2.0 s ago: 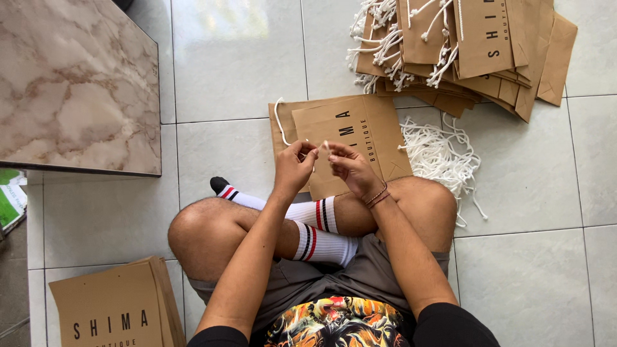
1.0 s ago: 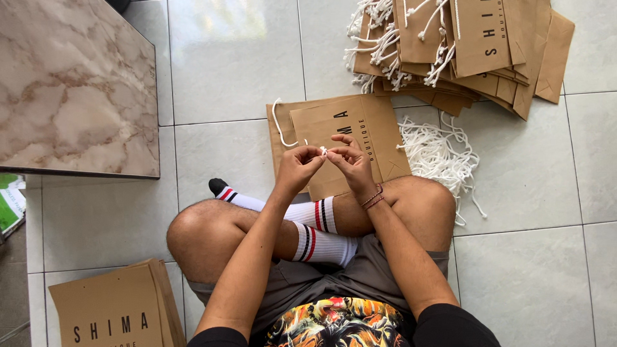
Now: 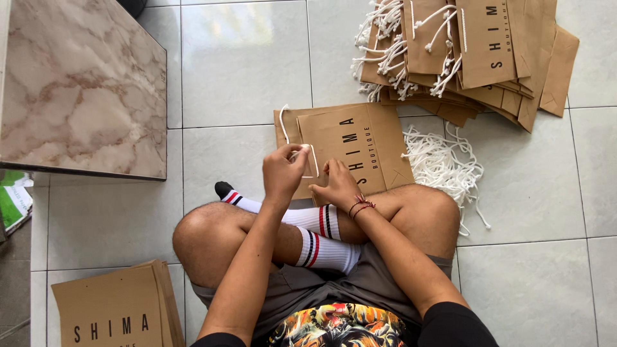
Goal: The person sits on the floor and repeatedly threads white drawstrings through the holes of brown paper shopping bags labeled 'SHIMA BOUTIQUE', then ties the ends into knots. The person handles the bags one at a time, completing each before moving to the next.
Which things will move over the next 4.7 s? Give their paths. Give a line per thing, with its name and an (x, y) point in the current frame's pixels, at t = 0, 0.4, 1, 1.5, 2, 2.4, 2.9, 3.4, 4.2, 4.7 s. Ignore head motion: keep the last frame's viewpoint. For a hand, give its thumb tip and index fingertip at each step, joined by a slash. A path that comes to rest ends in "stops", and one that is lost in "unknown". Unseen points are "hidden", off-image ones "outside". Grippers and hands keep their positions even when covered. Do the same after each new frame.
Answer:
brown SHIMA paper bag: (355, 151) (351, 149) (347, 144) (351, 139) (341, 139) (333, 131) (422, 61) (474, 23) (484, 43) (484, 43)
brown SHIMA paper bag: (287, 130) (287, 130) (287, 130) (287, 130) (287, 130) (287, 130) (338, 157) (334, 152) stops
white drawstring: (313, 162) (310, 161) (299, 159) (313, 176) (305, 147) (289, 133) (364, 125) outside (450, 19) (450, 19)
left hand: (307, 149)/(305, 147) (303, 151)/(302, 141) (283, 139)/(283, 141) (316, 166)/(317, 170) (298, 152)/(303, 153) (260, 133)/(286, 141) (293, 137)/(298, 140) (301, 147)/(299, 146) (303, 176)/(277, 161) (301, 176)/(277, 159)
right hand: (314, 188)/(326, 172) (327, 179)/(314, 170) (328, 180)/(315, 172) (323, 174)/(321, 172) (337, 182)/(328, 201) (364, 171)/(373, 161) (424, 140)/(433, 129) (486, 78)/(486, 72) (422, 161)/(442, 141) (443, 142)/(440, 137)

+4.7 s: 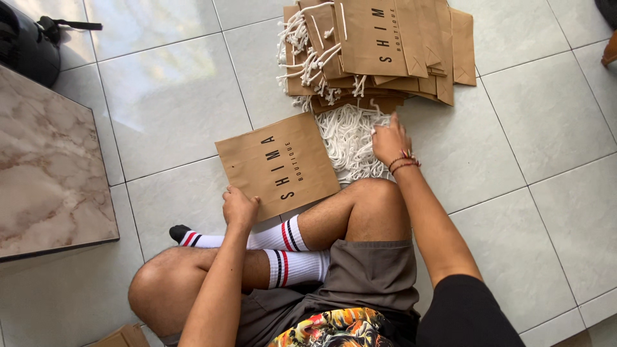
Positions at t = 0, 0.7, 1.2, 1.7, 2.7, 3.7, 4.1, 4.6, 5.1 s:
brown SHIMA paper bag: (278, 167) (292, 164) (296, 168) (296, 168) (302, 166) (295, 162) stops
white drawstring: (374, 130) (327, 169) (325, 169) (324, 170) (326, 168) (313, 164) (272, 177) (281, 187) (272, 174)
left hand: (256, 198)/(230, 188) (260, 194)/(253, 183) (272, 173)/(276, 173) (269, 182)/(261, 171) (268, 177)/(263, 165) (262, 173)/(264, 172) (253, 169)/(256, 164) (269, 178)/(264, 170) (264, 172)/(266, 171)
right hand: (375, 134)/(373, 130) (283, 186)/(281, 181) (276, 181)/(274, 176) (272, 184)/(270, 179) (273, 166)/(273, 167) (272, 179)/(262, 165) (267, 180)/(259, 165) (276, 174)/(268, 166) (272, 177)/(266, 169)

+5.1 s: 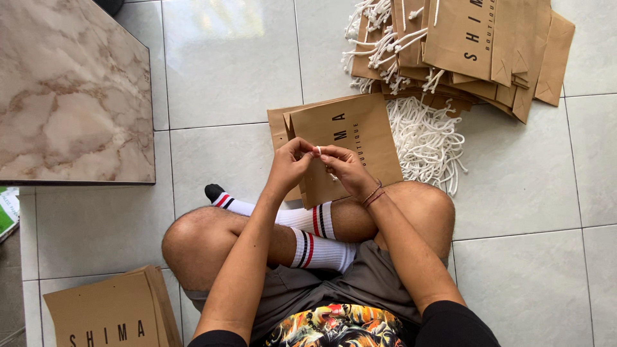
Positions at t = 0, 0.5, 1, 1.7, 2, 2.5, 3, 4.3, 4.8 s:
white drawstring: (321, 156) (316, 149) (315, 151) (322, 154) (321, 151) (310, 157) (338, 132) (320, 152) (333, 153)
left hand: (314, 152)/(316, 151) (318, 156)/(318, 158) (314, 154)/(318, 153) (323, 159)/(321, 158) (322, 157)/(321, 152) (312, 149)/(311, 144) (305, 160)/(297, 157) (319, 165)/(309, 157) (311, 168)/(310, 168)
right hand: (321, 158)/(316, 149) (319, 161)/(314, 150) (321, 154)/(320, 152) (327, 153)/(325, 154) (314, 161)/(313, 145) (309, 166)/(314, 165) (376, 141)/(373, 124) (323, 166)/(320, 164) (319, 172)/(322, 170)

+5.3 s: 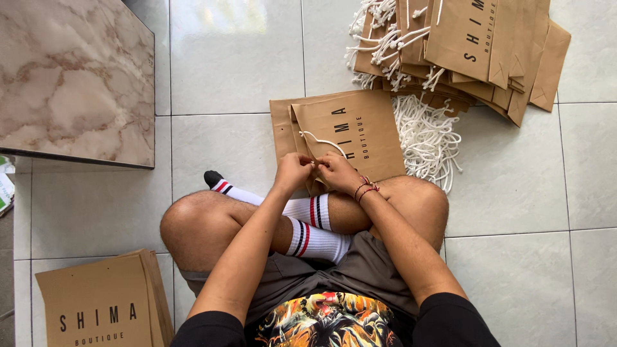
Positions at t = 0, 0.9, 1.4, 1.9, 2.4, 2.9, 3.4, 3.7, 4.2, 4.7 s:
brown SHIMA paper bag: (348, 142) (352, 137) (352, 136) (352, 136) (352, 136) (352, 136) (352, 136) (347, 137) (338, 114) (326, 138)
white drawstring: (328, 144) (310, 141) (316, 146) (319, 147) (327, 147) (336, 144) (325, 142) (313, 146) (309, 130) (294, 107)
white drawstring: hidden hidden hidden hidden hidden hidden hidden hidden (397, 136) (409, 133)
left hand: (313, 164)/(312, 160) (301, 132)/(305, 138) (316, 154)/(319, 153) (322, 155)/(320, 155) (318, 152)/(320, 150) (325, 153)/(325, 149) (326, 150)/(315, 144) (313, 156)/(299, 145) (270, 133)/(276, 127) (280, 151)/(273, 137)
right hand: (318, 166)/(312, 162) (314, 176)/(310, 163) (320, 156)/(321, 146) (320, 159)/(319, 151) (324, 151)/(323, 147) (330, 146)/(328, 143) (334, 143)/(333, 140) (391, 139)/(397, 128) (388, 135)/(389, 130) (404, 132)/(404, 132)

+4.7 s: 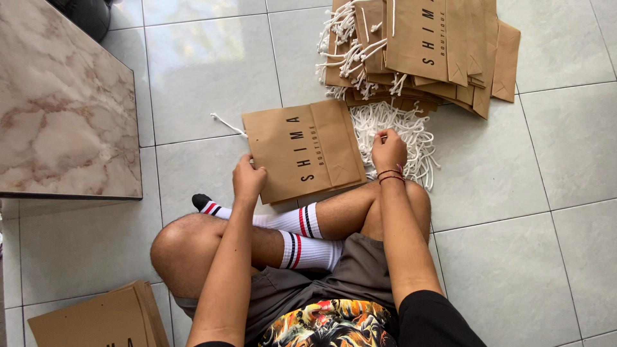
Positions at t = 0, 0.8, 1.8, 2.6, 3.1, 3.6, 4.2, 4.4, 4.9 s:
brown SHIMA paper bag: (304, 151) (314, 156) (321, 155) (320, 155) (323, 153) (328, 151) (323, 149) stops
white drawstring: (382, 138) (354, 143) (348, 146) (346, 147) (351, 152) (353, 152) (346, 148) (342, 149) (316, 146)
left hand: (261, 169)/(254, 156) (276, 182)/(272, 170) (299, 160)/(301, 154) (284, 161)/(276, 154) (282, 160)/(272, 151) (302, 160)/(299, 147) (290, 153)/(292, 150) (284, 152)/(286, 152) (296, 162)/(292, 149)
right hand: (377, 137)/(377, 137) (326, 153)/(320, 146) (303, 169)/(302, 159) (302, 161)/(301, 162) (299, 159)/(301, 160) (305, 148)/(305, 149) (299, 160)/(292, 148) (303, 157)/(296, 143) (299, 165)/(296, 154)

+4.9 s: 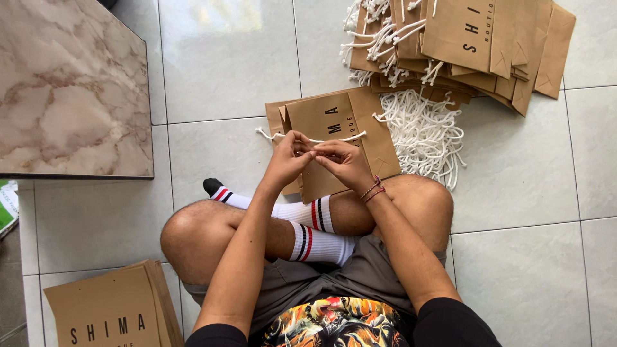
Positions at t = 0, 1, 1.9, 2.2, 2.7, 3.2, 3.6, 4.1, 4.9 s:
white drawstring: (337, 139) (320, 144) (320, 143) (321, 142) (351, 124) (320, 146) (320, 142) (317, 152) (314, 147)
left hand: (314, 155)/(310, 140) (323, 154)/(321, 148) (324, 150)/(324, 148) (321, 150)/(322, 146) (295, 152)/(281, 140) (297, 149)/(298, 146) (304, 153)/(303, 151) (323, 155)/(321, 149) (320, 158)/(315, 148)
right hand: (317, 158)/(315, 147) (322, 154)/(316, 143) (326, 145)/(324, 145) (329, 140)/(324, 140) (418, 115)/(420, 112) (331, 155)/(322, 146) (328, 168)/(328, 168) (324, 157)/(322, 150) (321, 159)/(320, 150)

